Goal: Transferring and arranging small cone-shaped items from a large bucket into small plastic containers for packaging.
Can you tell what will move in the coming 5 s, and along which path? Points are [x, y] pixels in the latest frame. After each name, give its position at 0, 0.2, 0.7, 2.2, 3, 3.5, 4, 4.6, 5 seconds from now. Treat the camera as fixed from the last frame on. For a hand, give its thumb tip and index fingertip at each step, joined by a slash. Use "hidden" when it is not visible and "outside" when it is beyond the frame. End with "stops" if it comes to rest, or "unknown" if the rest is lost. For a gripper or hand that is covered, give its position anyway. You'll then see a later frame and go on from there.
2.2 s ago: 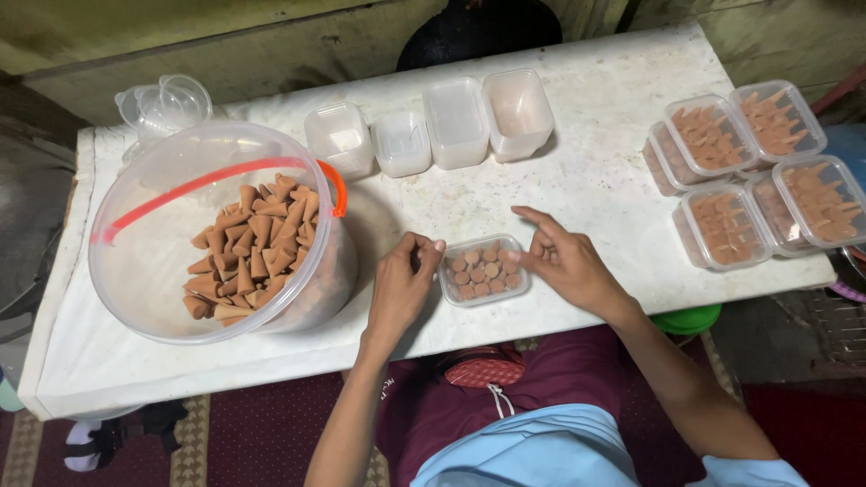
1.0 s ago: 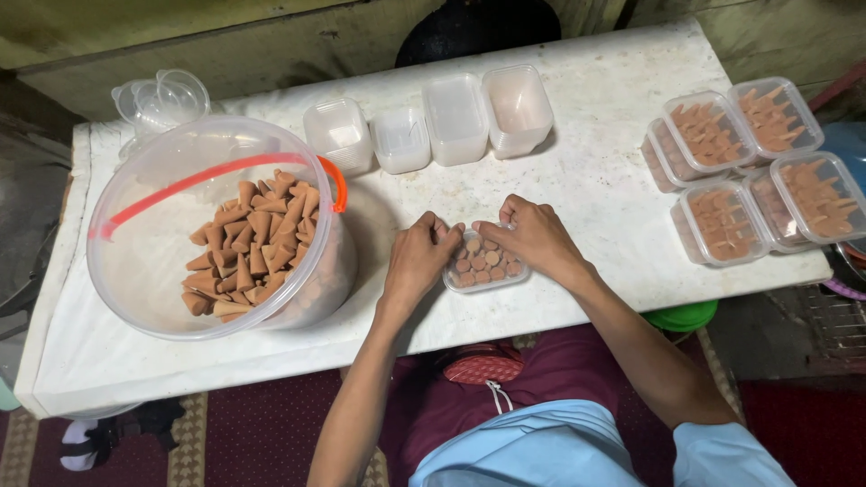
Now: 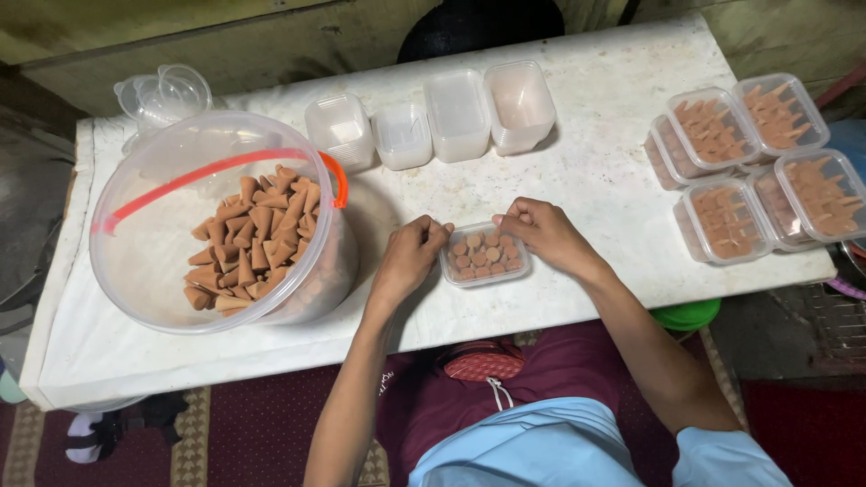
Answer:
right hand: [497, 222]/[504, 236] [500, 214]/[505, 228] [516, 213]/[514, 228] [500, 212]/[507, 228] [523, 217]/[513, 225] [528, 223]/[519, 230] [524, 223]/[518, 231] [528, 230]/[522, 240] [529, 233]/[522, 243]

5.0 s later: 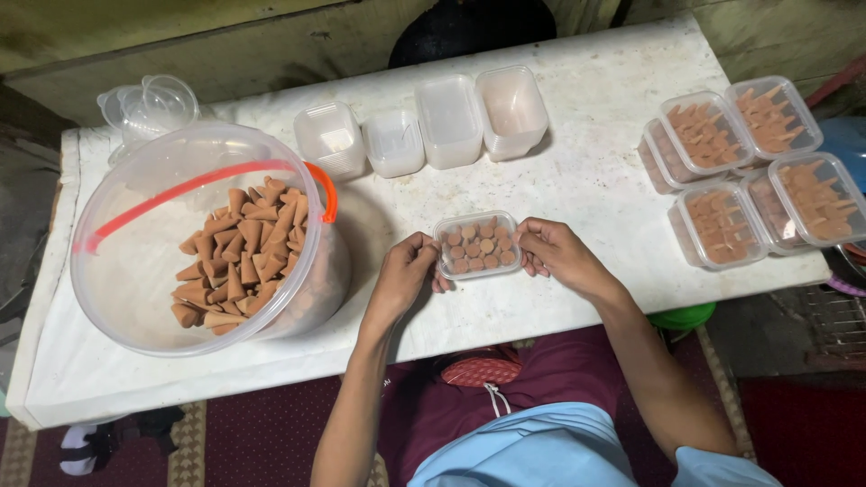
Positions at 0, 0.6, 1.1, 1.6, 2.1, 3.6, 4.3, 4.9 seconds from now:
left hand: [438, 245]/[444, 261] [440, 253]/[435, 228] [438, 244]/[440, 222] [444, 269]/[443, 232] [446, 269]/[440, 229] [467, 282]/[443, 227] [453, 272]/[443, 224] [450, 225]/[445, 236]
right hand: [522, 240]/[515, 250] [526, 245]/[515, 206] [527, 245]/[514, 212] [527, 251]/[514, 215] [527, 256]/[514, 220] [515, 275]/[515, 212] [524, 241]/[513, 214] [507, 215]/[512, 225]

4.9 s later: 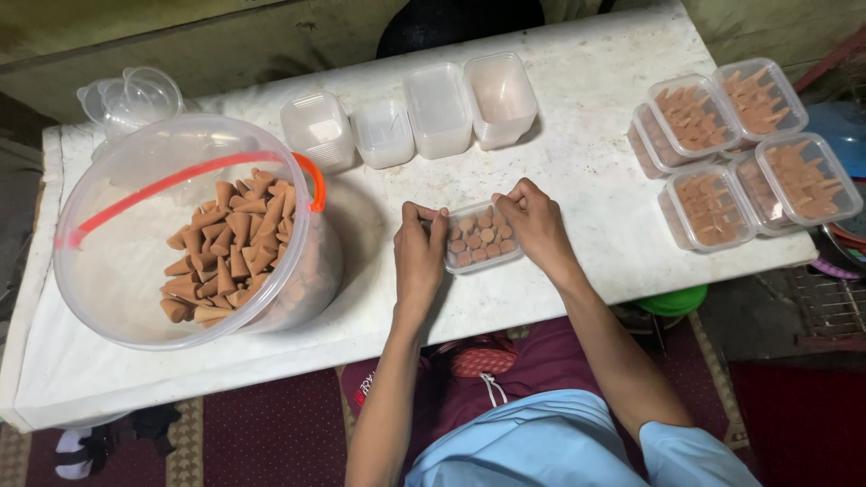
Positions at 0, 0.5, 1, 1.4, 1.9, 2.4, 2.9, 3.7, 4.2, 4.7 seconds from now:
small clear lidded container of brown cones: [480, 237] [480, 238] [483, 238] [480, 239] [480, 239] [481, 240] [481, 240] [506, 239] [605, 221] [703, 206]
left hand: [442, 212]/[438, 224] [458, 207]/[437, 220] [473, 206]/[454, 223] [437, 219]/[447, 218] [437, 252]/[434, 222] [451, 264]/[438, 214] [478, 274]/[438, 214] [486, 260]/[464, 227] [517, 257]/[508, 230] [554, 248]/[552, 228]
right hand: [499, 201]/[504, 211] [469, 211]/[499, 213] [505, 206]/[500, 212] [506, 206]/[498, 205] [526, 236]/[515, 206] [523, 248]/[512, 203] [492, 267]/[504, 198] [511, 278]/[550, 211] [594, 257]/[631, 216] [679, 239]/[736, 209]

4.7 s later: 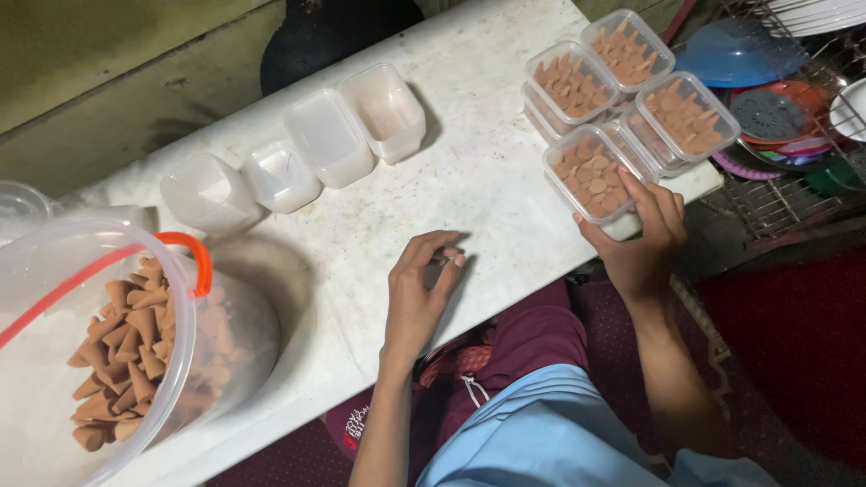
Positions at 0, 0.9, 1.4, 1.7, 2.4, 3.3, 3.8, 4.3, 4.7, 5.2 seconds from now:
small clear lidded container of brown cones: [593, 174] [627, 151] [628, 150] [628, 149] [629, 149] [631, 152] [623, 152] stops
left hand: [464, 256]/[459, 236] [626, 235]/[612, 173] [636, 253]/[619, 182] [639, 257]/[621, 185] [645, 266]/[627, 190] [637, 267]/[617, 192] [484, 259]/[497, 252] [340, 227]/[344, 201] [343, 145]/[347, 131] [349, 138]/[350, 127]
right hand: [585, 208]/[623, 169] [609, 195]/[661, 157] [622, 195]/[663, 160] [621, 195]/[661, 159] [624, 186]/[662, 153] [619, 194]/[680, 156] [578, 177]/[576, 185] [401, 136]/[400, 136] [410, 104]/[409, 109] [415, 108]/[414, 107]

